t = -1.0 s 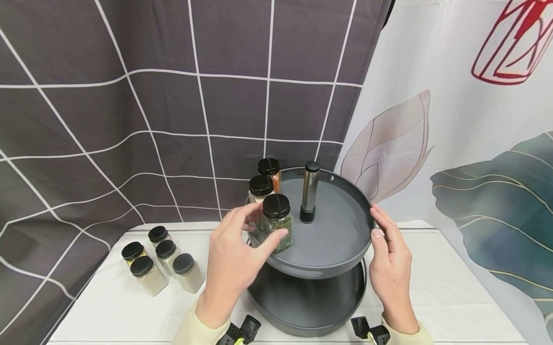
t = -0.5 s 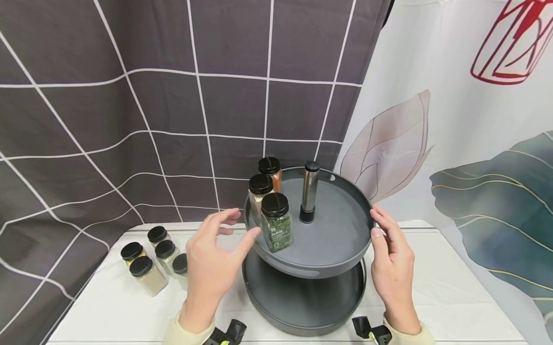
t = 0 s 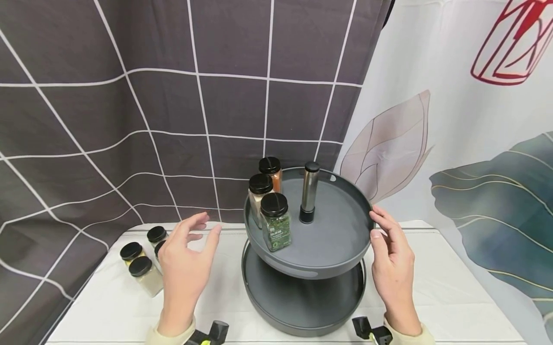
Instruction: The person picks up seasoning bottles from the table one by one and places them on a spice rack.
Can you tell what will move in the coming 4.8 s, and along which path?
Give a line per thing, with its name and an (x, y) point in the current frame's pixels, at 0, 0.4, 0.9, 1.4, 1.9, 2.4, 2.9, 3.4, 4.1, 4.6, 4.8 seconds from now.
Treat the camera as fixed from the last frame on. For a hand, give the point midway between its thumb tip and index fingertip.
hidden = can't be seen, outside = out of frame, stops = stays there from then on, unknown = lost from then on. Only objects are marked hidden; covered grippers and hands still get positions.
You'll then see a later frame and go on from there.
left hand: (213, 222) (197, 233) (191, 245) (189, 250) (187, 253) (187, 258) (185, 264) (184, 270) stops

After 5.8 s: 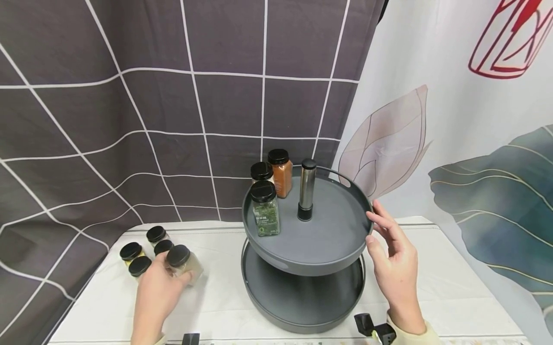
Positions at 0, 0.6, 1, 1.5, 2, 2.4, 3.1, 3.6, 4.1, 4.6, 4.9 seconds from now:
tan spice jar with black lid: (184, 265) (182, 260) (181, 259) (182, 255) (183, 248) (186, 239) (207, 219) (231, 205) (256, 206) (276, 213) (281, 216)
left hand: (182, 265) (182, 262) (180, 258) (183, 254) (186, 250) (189, 241) (209, 220) (234, 205) (261, 205) (281, 212) (286, 215)

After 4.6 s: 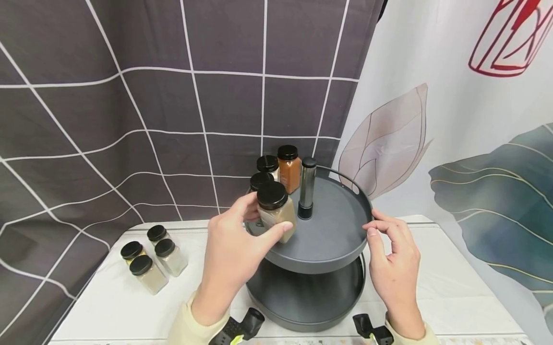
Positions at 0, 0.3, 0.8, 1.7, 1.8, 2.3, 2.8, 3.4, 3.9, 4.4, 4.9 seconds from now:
left hand: (281, 210) (286, 213) (285, 214) (288, 216) (288, 216) (280, 218) (249, 216) (206, 226) (179, 235) (160, 241) (148, 247)

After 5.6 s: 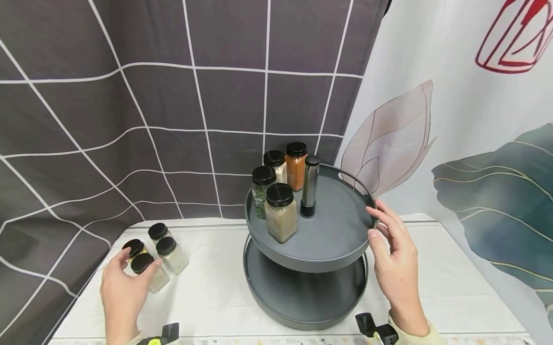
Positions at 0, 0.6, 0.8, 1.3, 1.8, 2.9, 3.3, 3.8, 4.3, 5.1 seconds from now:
beige spice jar with black lid: (149, 272) (148, 273) (148, 272) (149, 272) (149, 272) (146, 269) (142, 263) (143, 261) (151, 255) (166, 253)
left hand: (142, 256) (145, 266) (143, 268) (144, 271) (145, 272) (140, 264) (137, 261) (144, 256) (153, 248) (166, 244)

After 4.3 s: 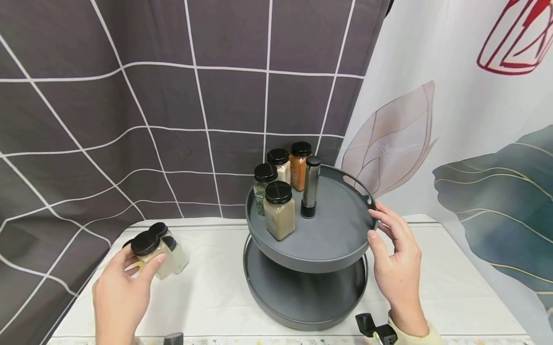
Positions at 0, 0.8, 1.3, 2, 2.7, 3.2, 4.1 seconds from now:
beige spice jar with black lid: (154, 254) (168, 248) (178, 240) (206, 226) (245, 216) (269, 209) (300, 216)
left hand: (153, 248) (166, 244) (179, 236) (207, 221) (249, 210) (272, 203) (305, 210)

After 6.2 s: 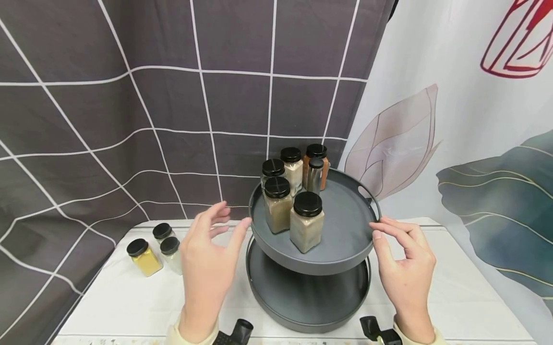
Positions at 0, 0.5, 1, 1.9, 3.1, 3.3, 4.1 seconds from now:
left hand: (240, 212) (201, 223) (170, 234) (165, 245) (169, 255) stops

